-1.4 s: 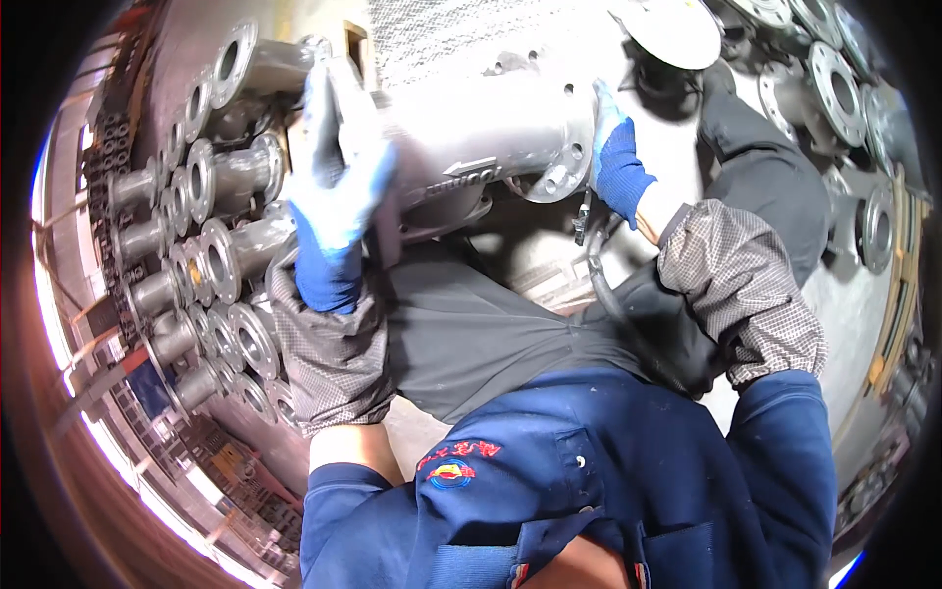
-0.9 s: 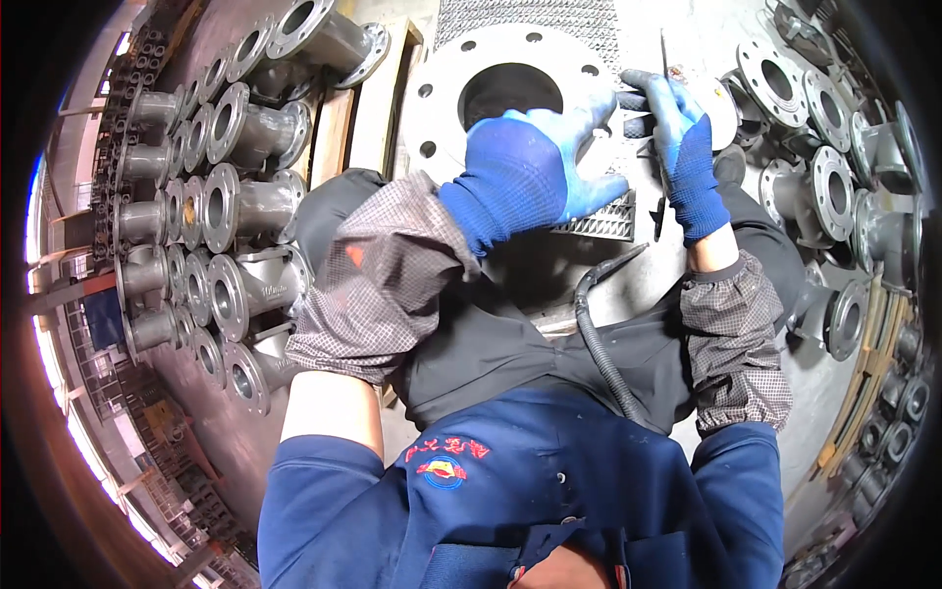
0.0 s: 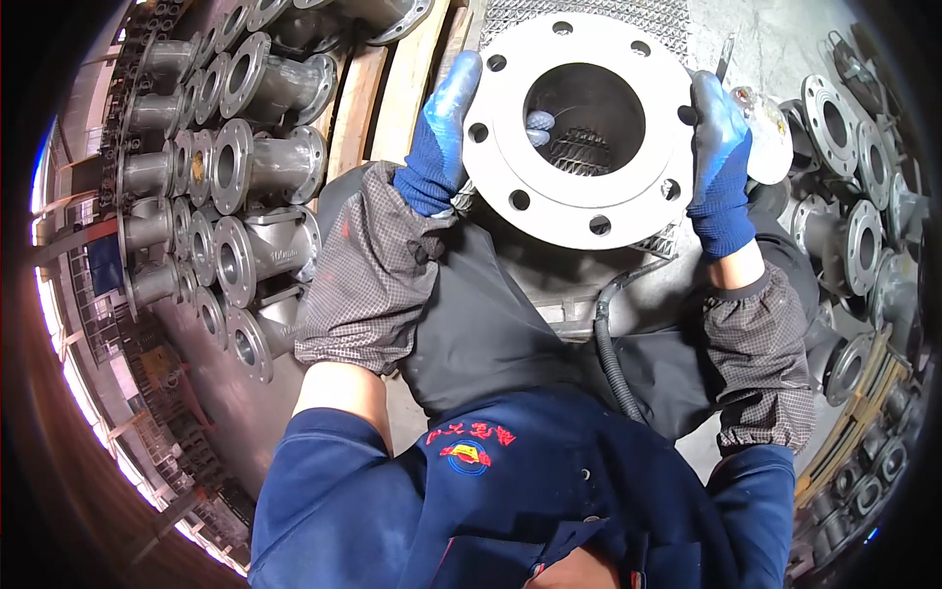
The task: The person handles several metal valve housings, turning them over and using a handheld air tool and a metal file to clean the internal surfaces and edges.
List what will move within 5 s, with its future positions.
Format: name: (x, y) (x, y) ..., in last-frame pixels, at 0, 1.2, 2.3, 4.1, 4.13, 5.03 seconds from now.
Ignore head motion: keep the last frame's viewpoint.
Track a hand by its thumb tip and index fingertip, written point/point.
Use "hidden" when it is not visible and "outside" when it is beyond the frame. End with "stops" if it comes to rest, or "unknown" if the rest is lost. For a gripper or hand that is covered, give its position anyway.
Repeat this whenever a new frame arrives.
grey flanged valve housing: (578, 135) (606, 161) (603, 126) (548, 140) (554, 140) (558, 149)
air grinder with hose: (645, 269) (645, 269) (645, 269) (645, 269) (645, 269) (727, 222)
flat metal file: (724, 62) (745, 122) hidden hidden hidden (762, 225)
left hand: (467, 57)/(520, 60) (540, 100)/(567, 72) (506, 64)/(508, 32) (445, 100)/(487, 54) (442, 100)/(486, 56) (473, 123)/(499, 90)
right hand: (690, 99)/(686, 73) (720, 145)/(710, 122) (727, 116)/(705, 106) (699, 149)/(670, 143) (709, 148)/(681, 146) (720, 222)/(706, 209)

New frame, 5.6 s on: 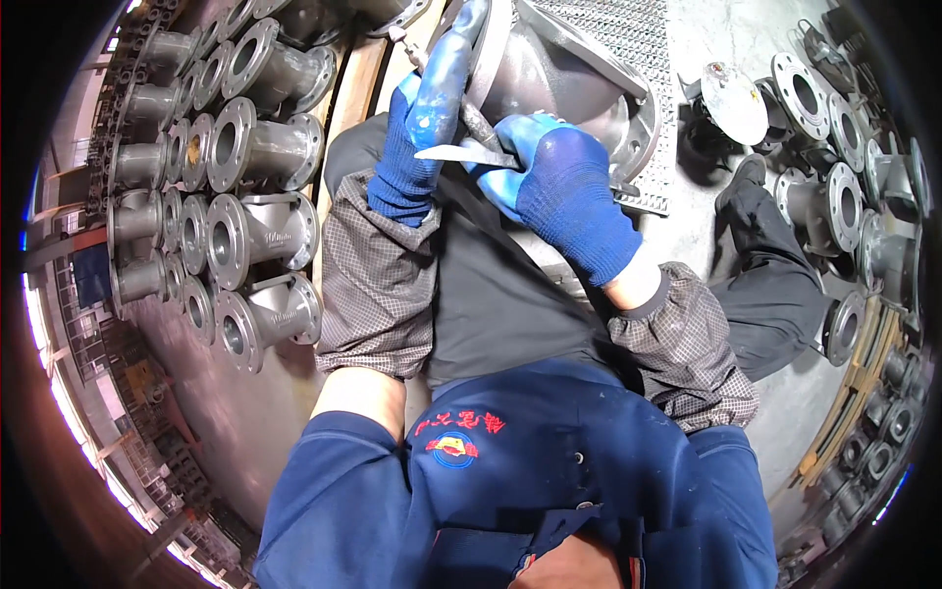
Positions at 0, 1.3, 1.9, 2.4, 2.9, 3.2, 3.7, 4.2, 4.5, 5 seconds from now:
air grinder with hose: (471, 118) (631, 54) (627, 58) (631, 52) (630, 44) (638, 58) (630, 54) (626, 46) (638, 65) (652, 62)
flat metal file: (468, 155) (643, 65) (635, 68) (638, 61) (636, 55) (641, 69) (633, 62) (624, 57) (636, 75) (663, 115)
left hand: (468, 71)/(471, 26) (481, 86)/(473, 12) (482, 88)/(474, 9) (485, 89)/(481, 11) (487, 91)/(485, 14) (491, 90)/(489, 14) (489, 95)/(484, 12) (486, 94)/(481, 12) (486, 94)/(478, 13) (482, 83)/(465, 10)
right hand: (476, 156)/(510, 143) (662, 69)/(634, 53) (658, 61)/(630, 51) (669, 63)/(638, 44) (670, 54)/(640, 40) (676, 71)/(645, 56) (672, 61)/(644, 51) (668, 54)/(640, 42) (680, 77)/(643, 61) (684, 74)/(659, 53)

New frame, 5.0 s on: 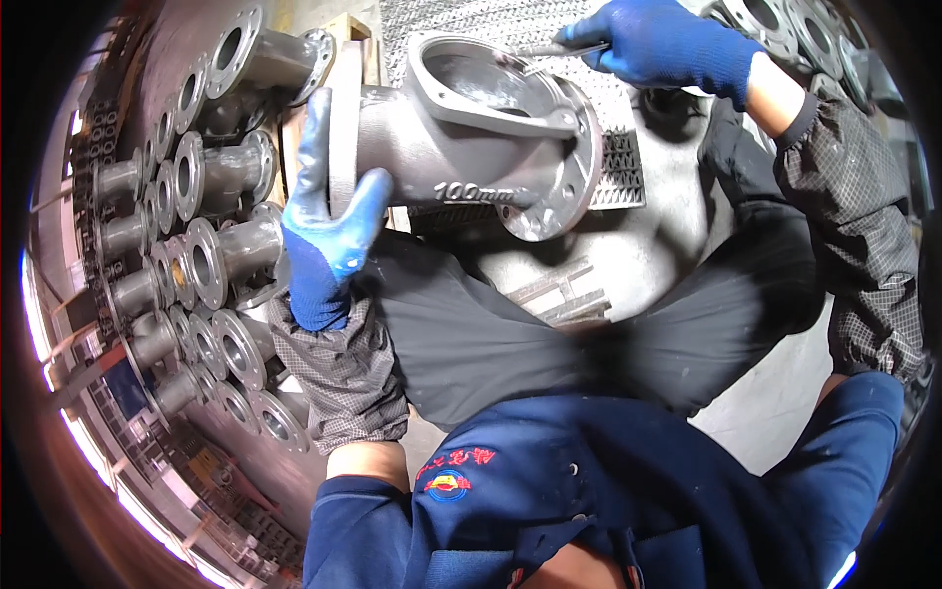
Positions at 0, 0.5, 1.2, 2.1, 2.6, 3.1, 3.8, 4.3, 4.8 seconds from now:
grey flanged valve housing: (464, 140) (438, 145) (477, 85) (447, 164) (483, 119) (475, 107) (482, 155) (488, 120) (462, 126)
air grinder with hose: (567, 50) (611, 164) (605, 107) (579, 88) (607, 149) (597, 150) (615, 100) (626, 70) (611, 89)
flat metal file: (600, 107) (638, 137) (627, 67) (595, 54) hidden hidden hidden hidden (643, 82)
left hand: (378, 175)/(327, 102) (334, 165)/(303, 122) (385, 79)/(395, 19) (304, 163)/(298, 123) (240, 95)/(359, 40) (442, 160)/(354, 57) (347, 93)/(366, 57) (384, 79)/(403, 35) (329, 96)/(343, 69)
right hand: (606, 55)/(571, 37) (608, 146)/(588, 146) (596, 71)/(579, 75) (564, 69)/(548, 73) (601, 118)/(588, 125) (589, 98)/(573, 103) (603, 57)/(586, 65) (618, 33)/(603, 36) (610, 92)/(594, 90)

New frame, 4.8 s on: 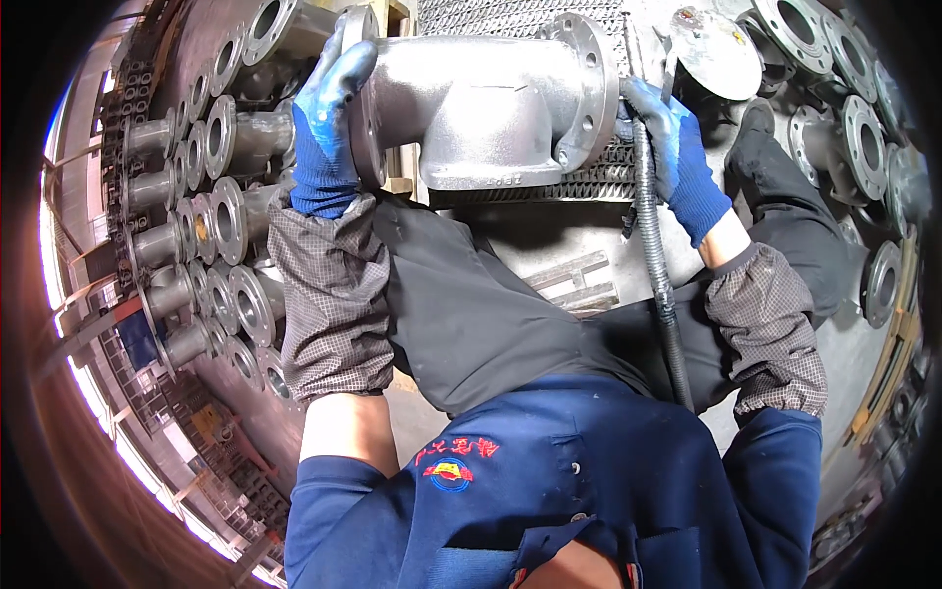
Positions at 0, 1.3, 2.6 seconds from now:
grey flanged valve housing: (483, 103) (538, 104) (531, 95)
air grinder with hose: (636, 81) (741, 105) (637, 183)
flat metal file: (668, 77) (798, 162) (682, 209)
left hand: (352, 66)/(372, 43) (394, 64)/(421, 56) (394, 42)/(431, 36)
right hand: (633, 82)/(620, 81) (739, 153)/(711, 127) (643, 208)/(619, 213)

